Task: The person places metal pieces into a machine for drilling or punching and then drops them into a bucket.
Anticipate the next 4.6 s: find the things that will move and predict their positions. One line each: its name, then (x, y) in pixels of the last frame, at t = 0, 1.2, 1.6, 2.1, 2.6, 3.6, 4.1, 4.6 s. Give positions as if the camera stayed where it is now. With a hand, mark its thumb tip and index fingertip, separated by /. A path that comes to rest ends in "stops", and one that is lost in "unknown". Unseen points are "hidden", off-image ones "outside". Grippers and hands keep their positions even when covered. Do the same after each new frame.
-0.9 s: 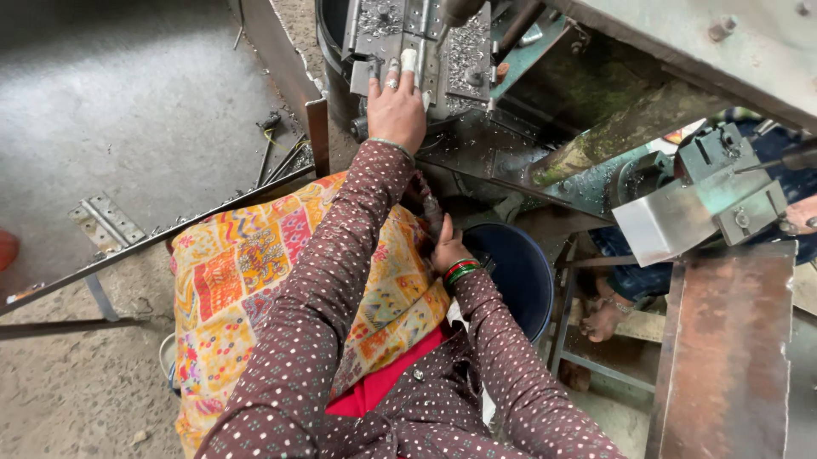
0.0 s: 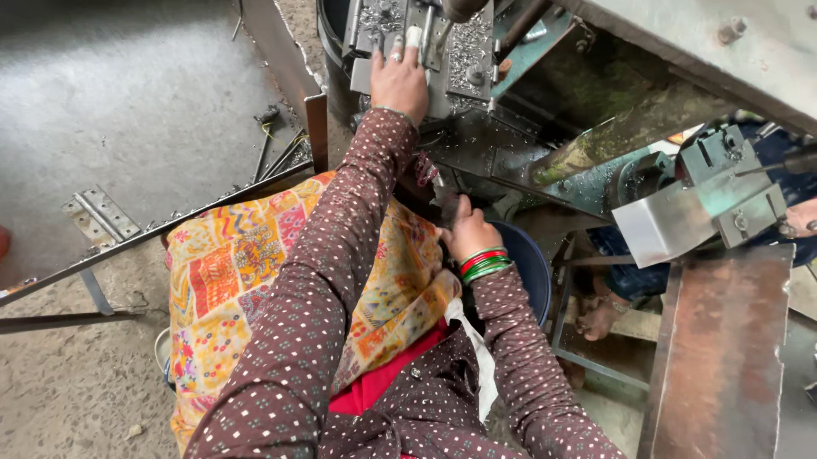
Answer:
steel butt hinge: (425, 38) (423, 88) (429, 74) (417, 82) (419, 62) (427, 42) (420, 25) (429, 21)
cloth-wrapped drill press lever: (444, 199) (445, 198) (446, 197) (444, 200) (428, 212) (438, 209) (436, 203) (444, 218)
left hand: (417, 80)/(415, 80) (427, 144)/(424, 121) (438, 78)/(434, 66) (416, 116)/(409, 90) (418, 91)/(412, 74) (419, 72)/(415, 69) (417, 75)/(413, 75) (208, 161)/(195, 134)
right hand: (441, 241)/(466, 201) (442, 233)/(468, 200) (444, 231)/(467, 196) (446, 231)/(468, 195) (429, 254)/(451, 211) (445, 249)/(462, 203) (432, 249)/(458, 208) (437, 249)/(458, 212)

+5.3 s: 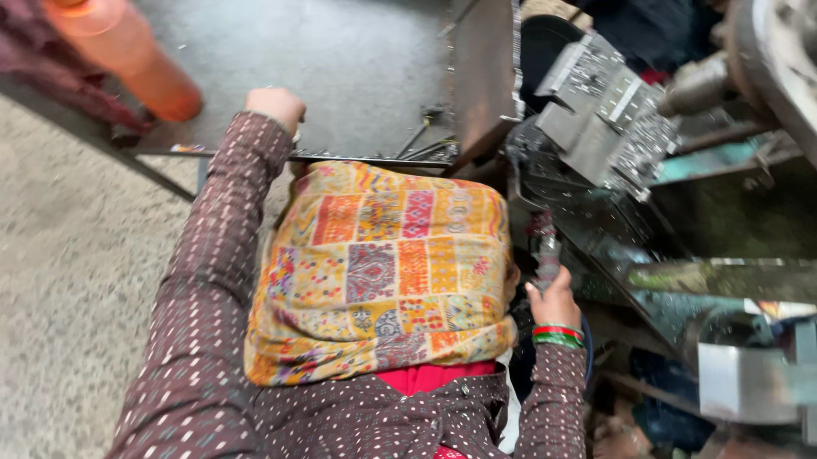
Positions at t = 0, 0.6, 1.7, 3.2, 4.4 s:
steel butt hinge: (286, 117) (606, 138) (621, 117) (599, 139) (607, 136)
left hand: (297, 124)/(302, 115) (599, 159)/(591, 137) (607, 138)/(602, 134) (577, 166)/(579, 159) (594, 162)/(593, 149)

